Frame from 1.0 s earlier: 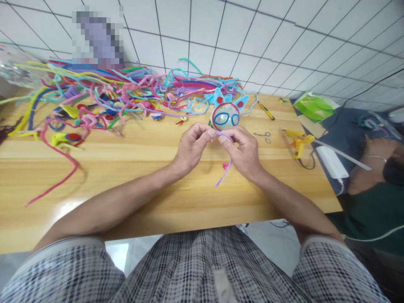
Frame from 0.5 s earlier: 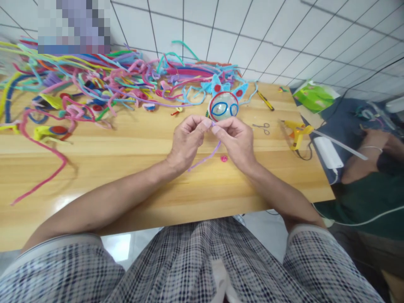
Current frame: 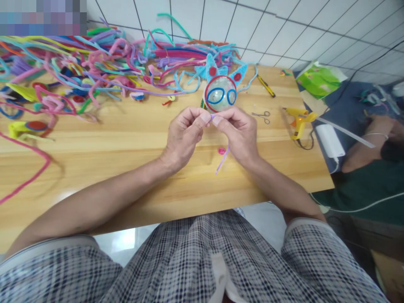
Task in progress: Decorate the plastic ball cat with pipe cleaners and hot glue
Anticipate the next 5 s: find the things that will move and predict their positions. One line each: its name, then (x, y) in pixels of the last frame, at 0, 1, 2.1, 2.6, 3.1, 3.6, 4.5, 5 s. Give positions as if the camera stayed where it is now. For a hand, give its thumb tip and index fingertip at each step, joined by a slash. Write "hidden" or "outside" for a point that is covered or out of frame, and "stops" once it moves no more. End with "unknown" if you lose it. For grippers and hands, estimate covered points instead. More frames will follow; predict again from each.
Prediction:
purple pipe cleaner: (225, 147) (222, 149) (215, 137) (210, 138) (213, 143) (214, 147) (222, 146) (215, 129)
left hand: (212, 110)/(205, 122) (219, 120)/(210, 126) (219, 121)/(209, 128) (215, 121)/(206, 130) (217, 122)/(210, 128) (215, 125)/(212, 129) (219, 127)/(211, 132) (217, 128)/(209, 131)
right hand: (210, 115)/(211, 123) (209, 121)/(215, 131) (206, 124)/(214, 131) (205, 125)/(212, 132) (211, 125)/(217, 131) (216, 128)/(218, 133) (213, 126)/(220, 133) (211, 127)/(218, 134)

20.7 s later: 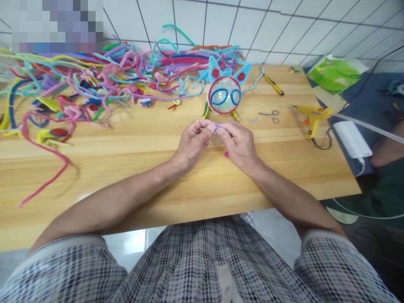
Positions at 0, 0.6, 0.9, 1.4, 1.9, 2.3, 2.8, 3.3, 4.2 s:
left hand: (219, 122)/(211, 130) (219, 126)/(211, 131) (220, 121)/(212, 130) (220, 123)/(212, 129) (219, 120)/(211, 128) (224, 126)/(215, 130) (222, 122)/(214, 130) (220, 121)/(213, 128) (225, 131)/(216, 135)
right hand: (215, 128)/(215, 138) (215, 129)/(217, 139) (214, 129)/(220, 142) (213, 128)/(216, 133) (211, 128)/(218, 135) (209, 128)/(222, 137) stops

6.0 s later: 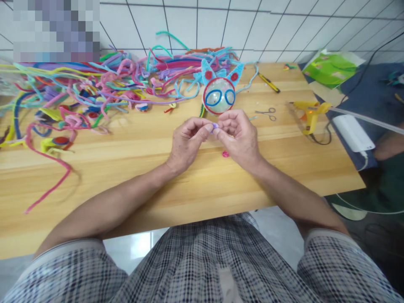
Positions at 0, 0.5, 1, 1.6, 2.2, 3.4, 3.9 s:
purple pipe cleaner: (214, 127) (214, 129) (214, 130) (212, 135) (212, 135) (211, 132) (212, 136)
left hand: (217, 125)/(212, 128) (217, 126)/(211, 130) (219, 129)/(212, 133) (216, 136)/(211, 139) (219, 136)/(210, 137) (215, 132)/(206, 133) (210, 136)/(207, 141)
right hand: (207, 129)/(218, 120) (209, 129)/(214, 124) (206, 129)/(214, 130) (210, 134)/(211, 135) (209, 135)/(213, 135) (308, 137)/(318, 136) unknown

